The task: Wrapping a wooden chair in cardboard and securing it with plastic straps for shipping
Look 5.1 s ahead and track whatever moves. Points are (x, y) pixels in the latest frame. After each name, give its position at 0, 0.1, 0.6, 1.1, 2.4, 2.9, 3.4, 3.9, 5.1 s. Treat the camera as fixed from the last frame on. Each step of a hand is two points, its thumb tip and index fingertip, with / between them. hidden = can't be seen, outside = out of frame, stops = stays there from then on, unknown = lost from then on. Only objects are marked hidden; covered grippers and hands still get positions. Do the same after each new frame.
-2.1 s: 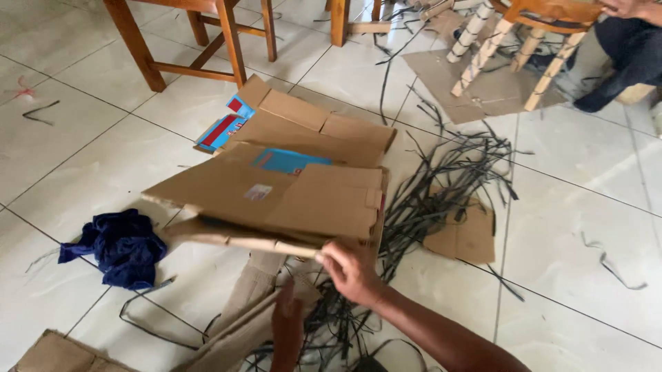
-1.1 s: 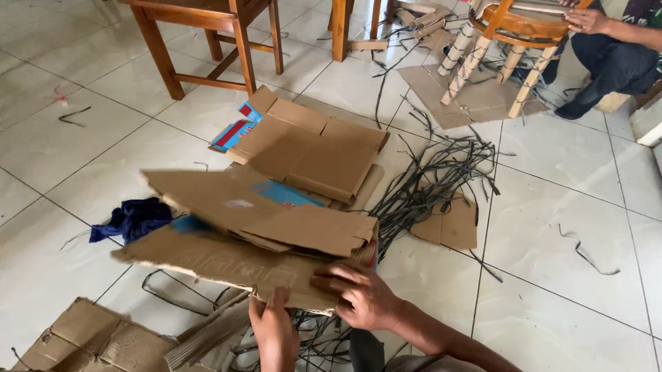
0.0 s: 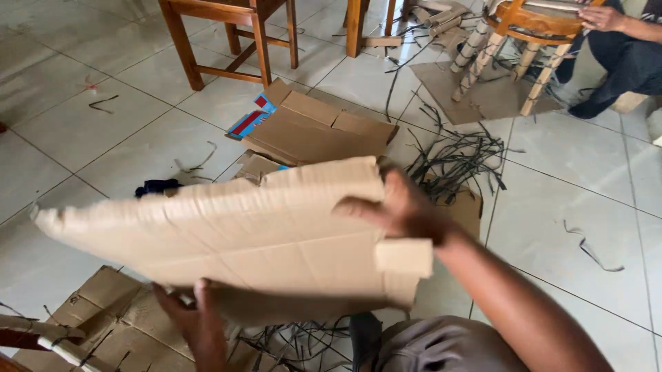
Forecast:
large creased cardboard sheet: (243, 238) (261, 241) (261, 233) (209, 216) outside outside outside outside outside
left hand: (208, 288)/(151, 286) (201, 293)/(174, 276) (220, 300)/(232, 295) (178, 308)/(203, 290) outside outside outside outside outside
right hand: (343, 217)/(339, 196) (360, 192)/(366, 191) (381, 158)/(406, 129) (325, 223)/(339, 193) (90, 335)/(93, 307) (54, 336)/(69, 305) (62, 323)/(74, 301) (39, 361)/(47, 323) outside

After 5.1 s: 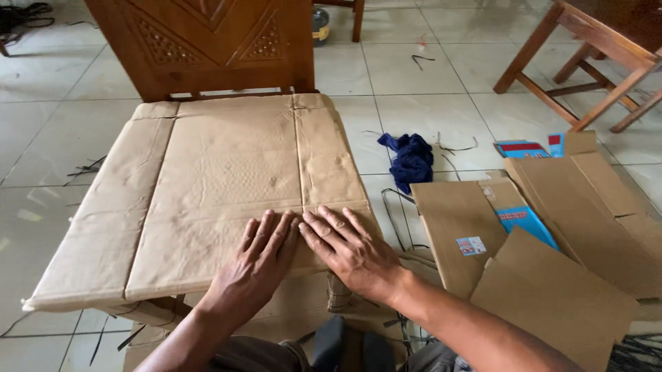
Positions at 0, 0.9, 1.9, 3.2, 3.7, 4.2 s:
large creased cardboard sheet: (215, 191) (247, 176) stops
small square cardboard piece: (553, 300) (553, 300) (569, 294) (485, 233) (453, 226) (445, 219)
left hand: (281, 259)/(293, 221) (438, 320)/(446, 280) (478, 295)/(472, 282) (448, 247)/(449, 256) (426, 243)/(428, 251) (414, 255)/(415, 251)
right hand: (325, 250)/(302, 226) (449, 273)/(451, 222) (538, 328)/(547, 338) (480, 278)/(467, 283) (475, 278)/(459, 284) (467, 309)/(458, 306)

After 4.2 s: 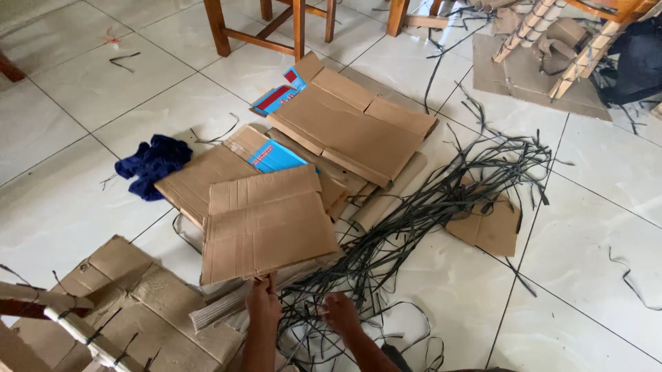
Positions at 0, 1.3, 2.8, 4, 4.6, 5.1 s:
small square cardboard piece: (267, 223) (289, 236) stops
black plastic strap: hidden hidden (348, 339) (256, 370) outside (317, 339)
left hand: (264, 280)/(263, 273) (336, 345)/(336, 325) (315, 308)/(329, 307) outside outside outside
right hand: (329, 297)/(323, 298) (353, 295)/(352, 282) (367, 356)/(362, 356) outside outside (335, 312)/(337, 307)

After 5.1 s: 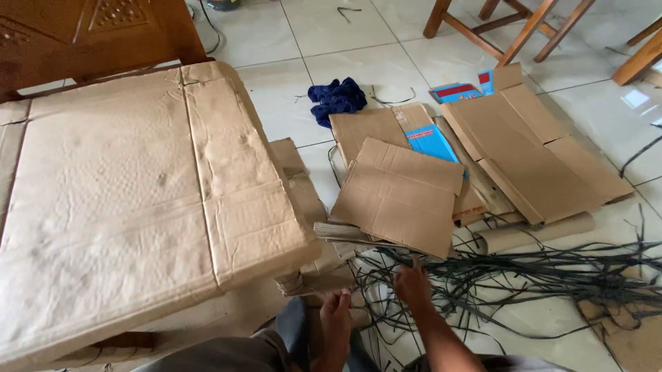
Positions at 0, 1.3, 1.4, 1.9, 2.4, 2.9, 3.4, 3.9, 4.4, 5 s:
black plastic strap: (374, 284) (368, 276) (361, 276) (354, 269) (345, 296) (324, 287) (287, 302) (202, 356) outside (85, 347)
left hand: (345, 294)/(350, 299) (346, 290)/(351, 300) (343, 289)/(349, 294) (329, 288)/(336, 289) (319, 285)/(324, 286) (306, 281)/(314, 282) (265, 296)/(274, 297) (167, 361)/(176, 353) outside outside
right hand: (397, 276)/(399, 274) (389, 264)/(389, 256) (374, 269)/(376, 261) (375, 248)/(372, 245) (351, 325)/(363, 303) (335, 287)/(323, 289) (299, 311)/(293, 312) (216, 353)/(215, 358) outside (94, 339)/(111, 337)

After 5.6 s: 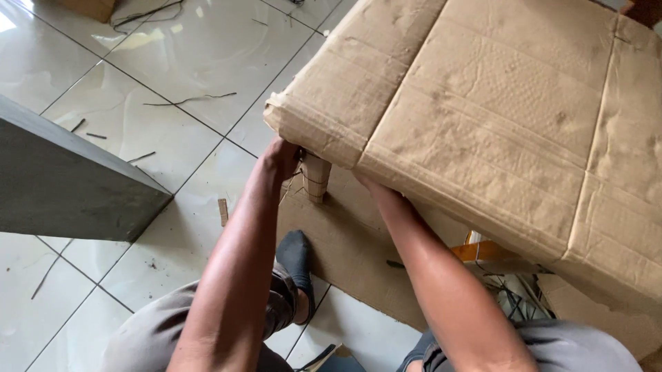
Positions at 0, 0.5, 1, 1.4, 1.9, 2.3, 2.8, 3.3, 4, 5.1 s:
black plastic strap: (398, 266) (406, 274) (396, 215) (380, 230) (405, 236) (473, 248) (410, 234) (382, 215) (399, 216) (312, 157)
left hand: (275, 118)/(279, 117) (269, 120)/(283, 119) (309, 185)/(329, 188) (436, 257)/(437, 271) (494, 272)/(483, 265) (456, 234)/(461, 236) (498, 256)/(502, 257) (473, 228)/(470, 222) (463, 223)/(461, 226) (295, 75)/(304, 82)
right hand: (387, 173)/(380, 174) (352, 164)/(358, 164) (427, 265)/(412, 252) (459, 272)/(448, 259) (486, 279)/(482, 260) (507, 289)/(499, 289) (504, 282)/(497, 282) (543, 293)/(542, 281) (618, 229)/(599, 230) outside

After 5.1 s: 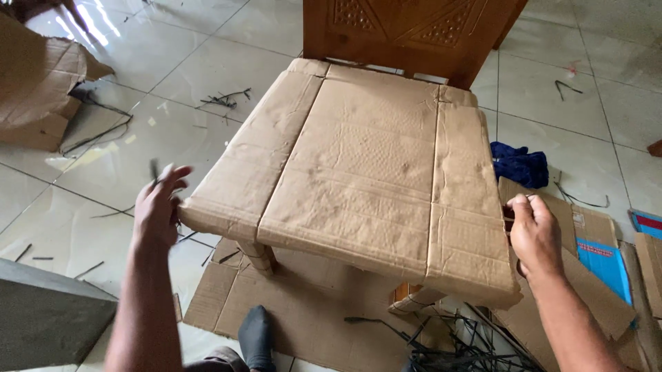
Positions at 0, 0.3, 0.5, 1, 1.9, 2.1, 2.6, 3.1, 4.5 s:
black plastic strap: (191, 236) (229, 141) (231, 140) (505, 183) (343, 175) (344, 175) (342, 172) (367, 175) (366, 188)
left hand: (173, 172)/(189, 174) (235, 149)/(228, 161) (240, 144)/(230, 165) (235, 99)/(226, 107) (473, 197)/(478, 198) (473, 200)/(476, 200) (457, 208)/(459, 205) (254, 150)/(256, 145) (286, 165)/(287, 154)
right hand: (518, 199)/(509, 211) (507, 201)/(510, 209) (507, 203)/(513, 216) (500, 198)/(502, 197) (514, 212)/(513, 211) (505, 221)/(504, 219) (497, 216)/(491, 211) (491, 214)/(490, 210) (504, 218)/(504, 214)

